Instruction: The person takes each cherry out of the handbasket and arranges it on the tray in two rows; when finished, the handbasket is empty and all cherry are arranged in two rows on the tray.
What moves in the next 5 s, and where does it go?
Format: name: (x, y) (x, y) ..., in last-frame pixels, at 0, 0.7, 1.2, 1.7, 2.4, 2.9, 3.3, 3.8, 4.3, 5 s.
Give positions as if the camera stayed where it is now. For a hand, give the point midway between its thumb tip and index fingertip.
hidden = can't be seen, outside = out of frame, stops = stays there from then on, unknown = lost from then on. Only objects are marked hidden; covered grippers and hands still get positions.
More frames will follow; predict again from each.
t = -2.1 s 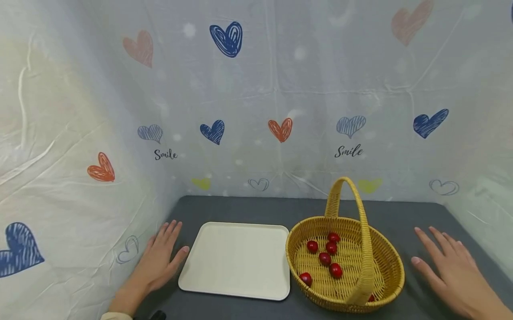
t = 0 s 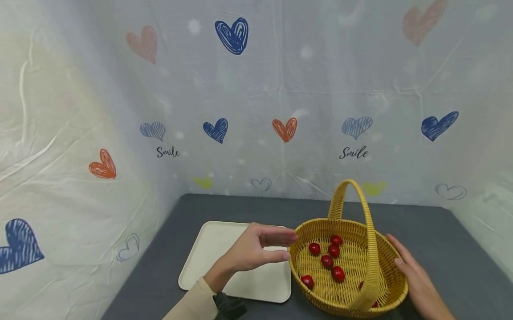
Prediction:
red cherry: (338, 274) (338, 274) (338, 274) (340, 273) (344, 261) (304, 248) (271, 243) (260, 238) (274, 232) (283, 233)
left hand: (292, 245) (333, 259) (342, 268) (339, 278) (345, 262) (304, 247) (271, 243) (259, 238) (274, 233) (284, 234)

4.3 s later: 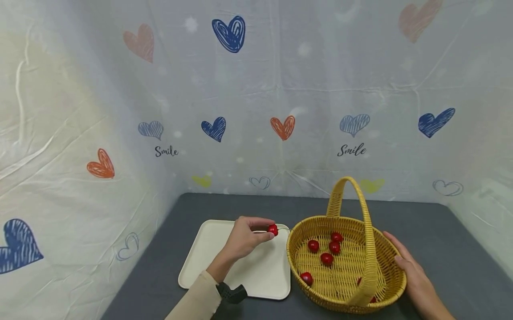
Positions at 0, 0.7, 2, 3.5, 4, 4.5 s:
red cherry: (273, 230) (282, 231) stops
left hand: (273, 231) (283, 231) (285, 226) (366, 294) (363, 297) (372, 283)

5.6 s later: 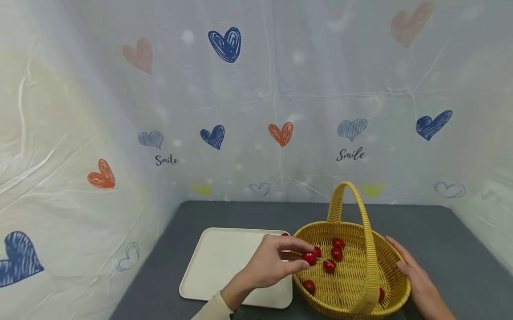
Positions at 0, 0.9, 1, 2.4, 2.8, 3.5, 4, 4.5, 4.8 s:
red cherry: (309, 258) (226, 244) (224, 242) (263, 234) stops
left hand: (310, 258) (226, 246) (224, 243) (263, 236) (265, 235) (262, 235) (261, 234) (255, 232) (262, 232)

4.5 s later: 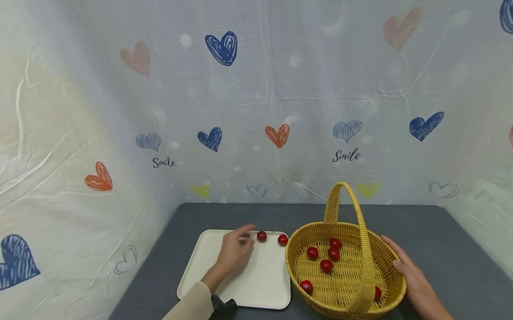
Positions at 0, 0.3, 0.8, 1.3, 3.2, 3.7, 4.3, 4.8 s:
red cherry: (377, 293) (377, 293) (377, 293) (377, 293) hidden hidden hidden (344, 278)
left hand: (252, 233) (260, 233) (305, 244) (351, 254) unknown

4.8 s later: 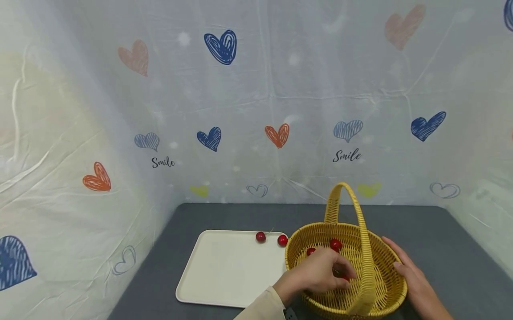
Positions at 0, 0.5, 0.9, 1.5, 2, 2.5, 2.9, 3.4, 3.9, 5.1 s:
red cherry: (345, 279) (349, 291) (350, 292) (352, 277) (337, 263) (278, 253) (232, 251) (221, 240) (233, 237) (236, 236)
left hand: (352, 287) (350, 292) (353, 296) (355, 280) (335, 263) (279, 254) (233, 251) (221, 241) (233, 237) (237, 235)

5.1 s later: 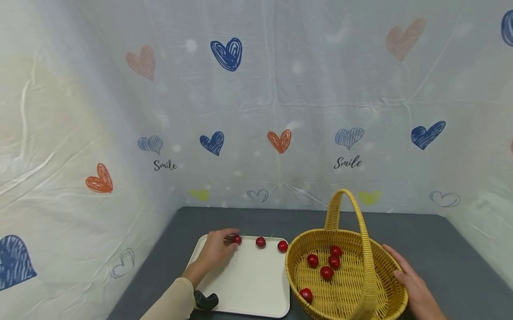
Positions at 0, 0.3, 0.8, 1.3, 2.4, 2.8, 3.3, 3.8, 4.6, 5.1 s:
red cherry: (326, 273) (326, 273) (326, 273) (326, 273) (326, 273) (326, 273) (327, 276) (332, 268) (293, 257) (241, 245)
left hand: (237, 240) (237, 240) (235, 237) (270, 241) (334, 269) (331, 273) (329, 279) (334, 270) (293, 255) (240, 245)

